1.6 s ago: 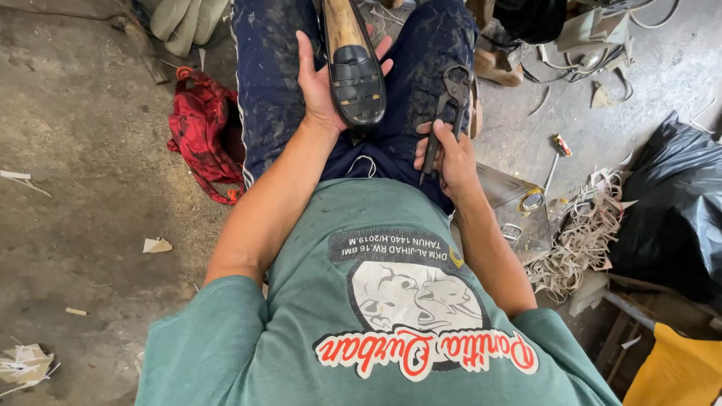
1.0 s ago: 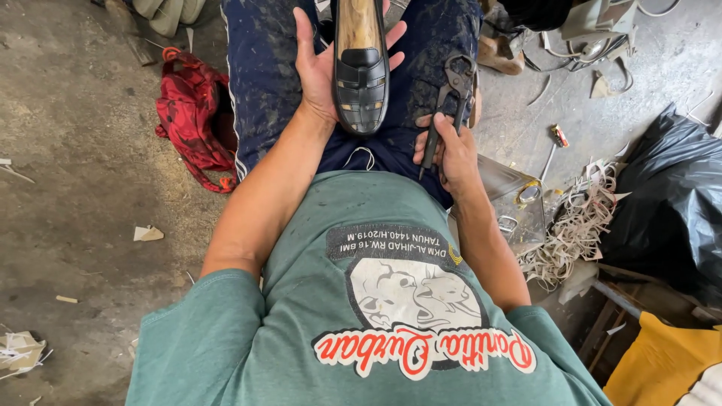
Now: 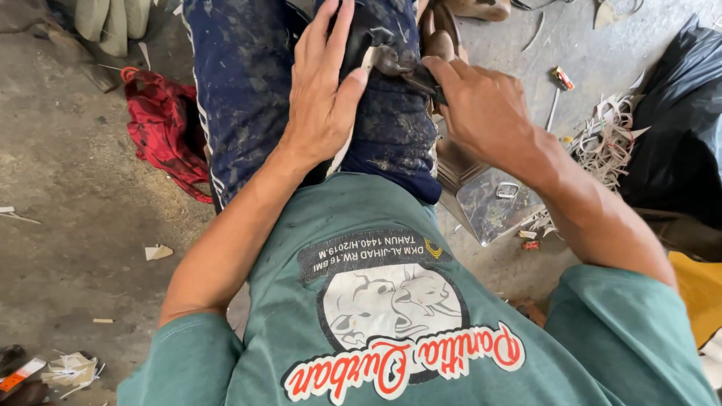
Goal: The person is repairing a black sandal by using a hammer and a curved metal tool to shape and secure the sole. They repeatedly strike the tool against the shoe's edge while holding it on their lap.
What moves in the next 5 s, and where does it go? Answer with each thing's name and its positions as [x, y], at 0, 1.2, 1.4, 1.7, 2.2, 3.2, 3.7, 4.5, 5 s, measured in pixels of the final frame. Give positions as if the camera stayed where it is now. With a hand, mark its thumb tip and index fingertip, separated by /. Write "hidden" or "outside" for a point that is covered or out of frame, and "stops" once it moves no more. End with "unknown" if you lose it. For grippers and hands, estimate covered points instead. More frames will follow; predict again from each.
black leather shoe on wooden last: [358, 73] [346, 58] [349, 50] [353, 47] [362, 47] [352, 57] [356, 53] [355, 52] [349, 57]
metal pincers with black handles: [417, 77] [402, 73] [399, 59] [424, 59] [418, 67] [412, 71] [409, 82] [410, 85] [421, 88]
left hand: [358, 69]/[348, 7] [333, 43]/outside [356, 72]/outside [370, 55]/outside [356, 62]/[345, 5] [339, 58]/[339, 10] [353, 62]/[351, 21] stops
right hand: [451, 94]/[429, 60] [411, 98]/[404, 115] [416, 77]/[390, 104] [446, 81]/[445, 66] [470, 63]/[449, 35] [440, 70]/[442, 51] [433, 100]/[421, 59] [424, 105]/[415, 67] [440, 91]/[442, 78]

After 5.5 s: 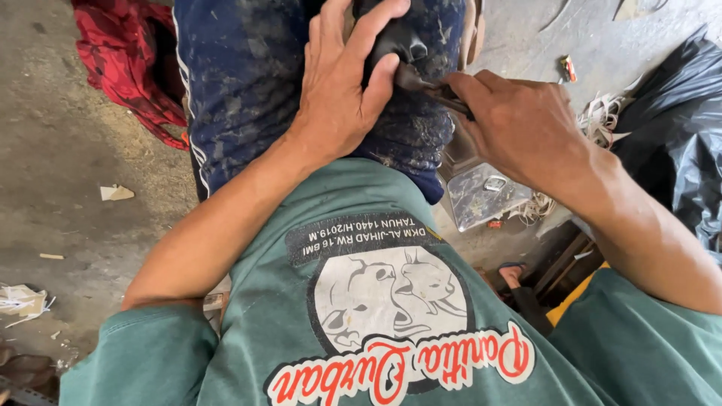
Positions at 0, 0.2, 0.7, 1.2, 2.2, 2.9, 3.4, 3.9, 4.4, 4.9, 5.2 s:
black leather shoe on wooden last: [389, 45] [393, 43] [389, 50] [382, 42] [395, 42] [379, 72] [392, 55] [336, 90] [320, 100] [334, 81] [333, 72]
metal pincers with black handles: [444, 96] [457, 80] [438, 102] [435, 92] [435, 95] [411, 114] [402, 163] stops
left hand: [390, 57]/[400, 8] [393, 56]/[408, 6] [394, 61]/[407, 15] [387, 53]/[396, 8] [402, 48]/[408, 9] [398, 53]/[403, 17] [420, 60]/outside [359, 28]/outside outside outside outside
right hand: [460, 123]/[452, 75] [469, 105]/[472, 73] [445, 126]/[456, 107] [448, 115]/[436, 70] [441, 117]/[433, 91] [406, 127]/[408, 146] unknown

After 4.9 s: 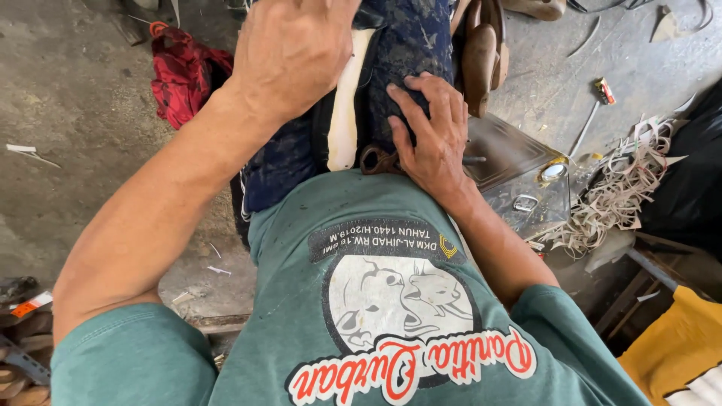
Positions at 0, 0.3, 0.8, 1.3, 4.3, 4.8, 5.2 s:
black leather shoe on wooden last: [345, 92] [344, 84] [363, 86] [286, 65] [329, 75] [335, 100] [359, 53]
metal pincers with black handles: [393, 162] [393, 162] [419, 169] [413, 101] [421, 165] stops
hammer with wooden handle: hidden hidden hidden hidden [480, 40] [506, 2] hidden
left hand: [328, 11]/outside [332, 16]/[318, 11] [376, 102]/[354, 13] [289, 71]/[240, 2] outside/[336, 5] outside [381, 33]/outside
right hand: [394, 112]/[392, 87] [404, 123]/[403, 98] [431, 166]/[443, 155] [394, 134]/[388, 117] [461, 90]/[450, 113] [471, 29]/[457, 49] unknown

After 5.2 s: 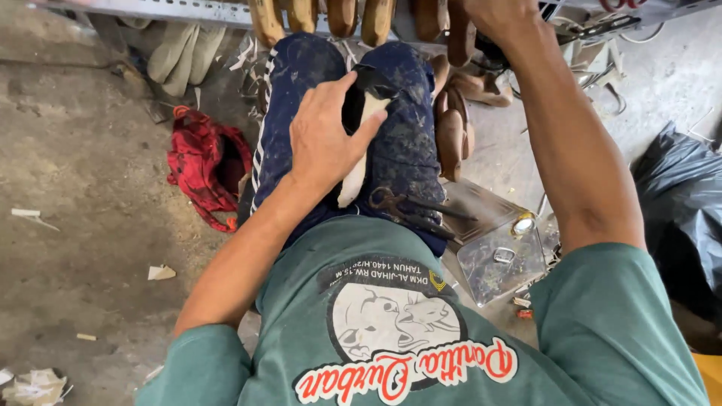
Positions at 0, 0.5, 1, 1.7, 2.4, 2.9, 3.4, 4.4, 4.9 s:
black leather shoe on wooden last: [363, 130] [375, 130] [382, 141] [397, 133] [380, 132] [384, 136] [379, 121] stops
metal pincers with black handles: [417, 211] [440, 206] [424, 175] [447, 160] [420, 174] [421, 179] [415, 176] [411, 174] [413, 200]
left hand: [380, 116]/[351, 77] [377, 101]/[371, 81] [400, 66]/[390, 99] [403, 70]/[405, 97] [388, 72]/[386, 96] [386, 83]/[389, 108] [383, 126]/[373, 91] [376, 121]/[376, 90] [390, 116]/[374, 83]

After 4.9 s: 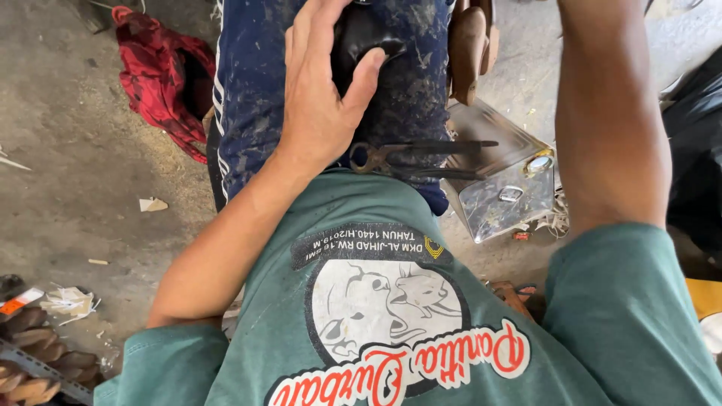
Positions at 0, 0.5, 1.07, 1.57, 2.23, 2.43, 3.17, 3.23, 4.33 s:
black leather shoe on wooden last: [359, 59] [348, 43] [331, 81] [326, 91] [318, 90] [320, 81] [373, 73] [380, 71] [382, 88]
metal pincers with black handles: [417, 159] [417, 159] [417, 159] [417, 159] [417, 159] [417, 159] [454, 128] [445, 125] [445, 162]
hammer with wooden handle: hidden [532, 60] [500, 5] [412, 74] hidden hidden hidden hidden hidden
left hand: [374, 52]/outside [368, 47]/outside [331, 20]/outside [356, 59]/outside [315, 32]/outside [295, 20]/outside [378, 82]/[377, 9] [374, 79]/[379, 8] [365, 76]/[371, 18]

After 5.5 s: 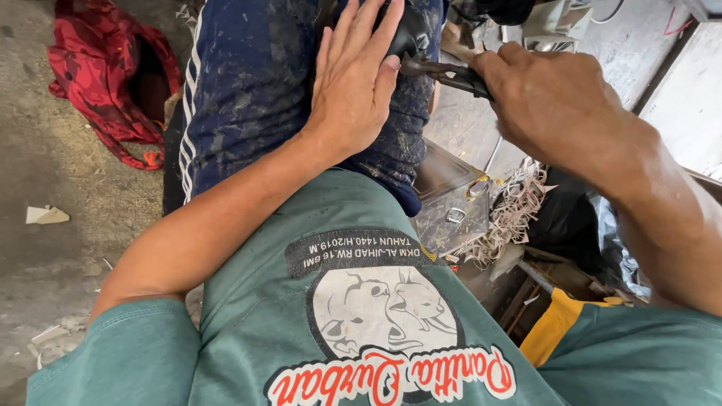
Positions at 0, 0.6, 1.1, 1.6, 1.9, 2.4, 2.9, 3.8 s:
black leather shoe on wooden last: [406, 36] [401, 34] [402, 25] [417, 44] [408, 49] [404, 39] [406, 46] [395, 55]
metal pincers with black handles: [451, 74] [436, 79] [460, 40] [469, 62] [445, 92] [457, 68] [459, 64] [450, 83]
left hand: [389, 56]/[397, 3] [384, 45]/outside [389, 37]/outside [407, 52]/[411, 13] [398, 52]/[399, 12] [396, 49]/[399, 5] [403, 52]/[403, 17] [389, 39]/outside
right hand: [508, 96]/[483, 59] [447, 117]/[456, 89] [463, 79]/[452, 80] [495, 84]/[485, 63] [464, 115]/[467, 98] [457, 97]/[448, 87] [482, 90]/[456, 65] [447, 119]/[429, 95]

